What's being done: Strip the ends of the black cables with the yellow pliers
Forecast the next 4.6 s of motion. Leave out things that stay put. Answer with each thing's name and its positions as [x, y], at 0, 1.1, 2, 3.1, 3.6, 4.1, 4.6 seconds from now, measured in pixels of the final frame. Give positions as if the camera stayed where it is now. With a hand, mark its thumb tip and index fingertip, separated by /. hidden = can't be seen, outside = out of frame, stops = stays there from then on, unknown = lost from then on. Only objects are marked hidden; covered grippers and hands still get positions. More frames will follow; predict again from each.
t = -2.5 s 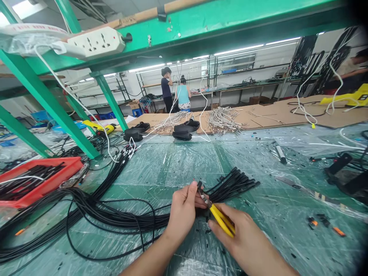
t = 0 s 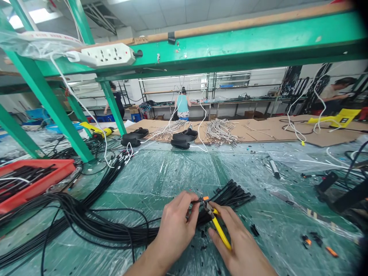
yellow-handled pliers: [217, 224] [218, 218] [226, 219] [256, 200] [223, 218] [220, 219] [225, 220]
black cable: [197, 202] [195, 208] [206, 224] [202, 203] [204, 201] [202, 203] [201, 206]
left hand: [197, 205]/[201, 204] [203, 206]/[205, 198] [211, 206]/[220, 211] [205, 202]/[210, 202] [204, 202]/[210, 200] [202, 203]/[212, 200] [200, 204]/[210, 212]
right hand: [213, 227]/[209, 204] [218, 223]/[213, 218] [209, 218]/[207, 229] [250, 190]/[242, 189] [215, 229]/[214, 205] [221, 228]/[215, 199] [233, 225]/[217, 198]

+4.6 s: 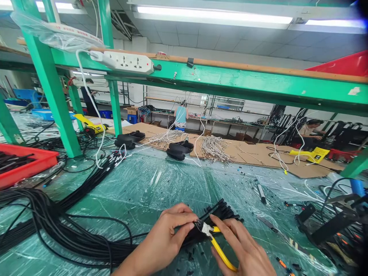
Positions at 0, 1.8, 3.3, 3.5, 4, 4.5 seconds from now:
yellow-handled pliers: [216, 242] [209, 244] [207, 243] [208, 243] [208, 244] [213, 242]
left hand: [195, 222]/[204, 232] [198, 217]/[200, 217] [198, 217]/[200, 213] [199, 218]/[201, 214] [200, 219]/[204, 219] [197, 214]/[199, 212]
right hand: [223, 249]/[210, 217] [204, 256]/[205, 226] [203, 252]/[206, 222] [204, 250]/[210, 219] [206, 249]/[209, 218] [205, 250]/[200, 227]

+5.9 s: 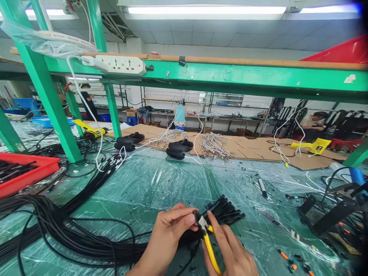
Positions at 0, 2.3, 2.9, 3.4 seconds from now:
yellow-handled pliers: [208, 241] [220, 236] [208, 242] [214, 239]
black cable: [197, 220] [203, 231] [199, 223] [196, 220]
right hand: [208, 242]/[209, 213] [206, 247]/[206, 229] [212, 246]/[209, 211] [208, 243]/[206, 217]

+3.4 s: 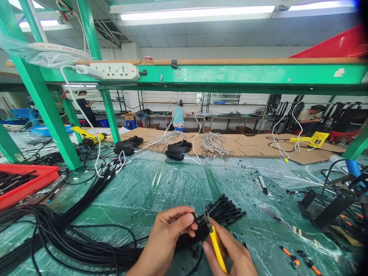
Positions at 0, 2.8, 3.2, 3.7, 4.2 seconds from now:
yellow-handled pliers: [214, 239] [213, 245] [210, 246] [208, 246] hidden
black cable: [195, 221] [200, 230] [199, 227] [198, 228] [194, 222]
left hand: [195, 215]/[197, 213] [197, 221]/[201, 223] [197, 224]/[202, 227] [196, 224]/[201, 225] [191, 214]/[196, 214]
right hand: [209, 243]/[205, 218] [209, 254]/[205, 218] [206, 250]/[211, 212] [208, 247]/[212, 215] unknown

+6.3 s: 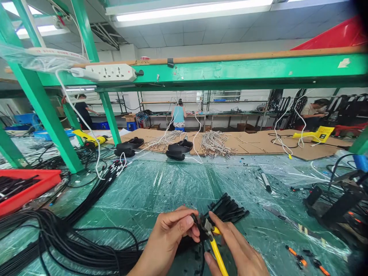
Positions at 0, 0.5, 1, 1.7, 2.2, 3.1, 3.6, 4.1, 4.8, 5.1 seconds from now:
yellow-handled pliers: [213, 243] [211, 245] [211, 244] [214, 242] [211, 243] [211, 242] [225, 239] [222, 233] [229, 228] [229, 227]
black cable: [198, 225] [199, 226] [197, 225] [196, 221] [199, 224] [197, 223] [198, 224] [203, 232] [204, 241] [206, 241]
left hand: [194, 217]/[201, 216] [196, 222]/[204, 214] [196, 220]/[204, 218] [196, 219]/[200, 220] [198, 223]/[205, 216] [197, 221]/[204, 218] [196, 220]/[202, 222] [206, 227]/[209, 227] [207, 239]/[218, 242] [211, 243]/[215, 255]
right hand: [216, 249]/[213, 214] [212, 248]/[214, 213] [215, 245]/[210, 216] [214, 245]/[214, 214] [212, 247]/[214, 212] [216, 246]/[212, 215] [216, 242]/[216, 221] [212, 238]/[208, 229] [216, 234]/[211, 222] [216, 233]/[212, 225]

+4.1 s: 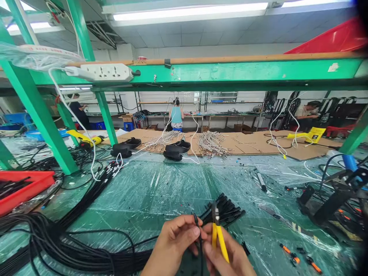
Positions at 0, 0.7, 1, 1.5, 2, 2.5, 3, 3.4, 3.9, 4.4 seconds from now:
yellow-handled pliers: [218, 233] [225, 227] [225, 227] [222, 224] [225, 223] [210, 242] [209, 240] [209, 239] [206, 244] [206, 246]
black cable: [199, 232] [200, 241] [203, 241] [201, 239] [197, 235] [186, 214] [182, 224] [183, 225] [183, 230] [184, 231]
left hand: [202, 227]/[205, 228] [203, 240]/[214, 242] [208, 243]/[211, 255] [208, 240]/[217, 270] [203, 235]/[206, 264] [192, 216]/[192, 235] [193, 222]/[195, 217] [194, 222]/[197, 217] [189, 227]/[191, 218] [190, 229]/[193, 218]
right hand: [208, 238]/[204, 229] [212, 234]/[207, 223] [212, 233]/[208, 225] [211, 226]/[207, 221] [212, 226]/[215, 212] [209, 243]/[207, 216] [209, 245]/[204, 214] [208, 244]/[204, 215] [208, 248]/[205, 217] [210, 251]/[204, 223]

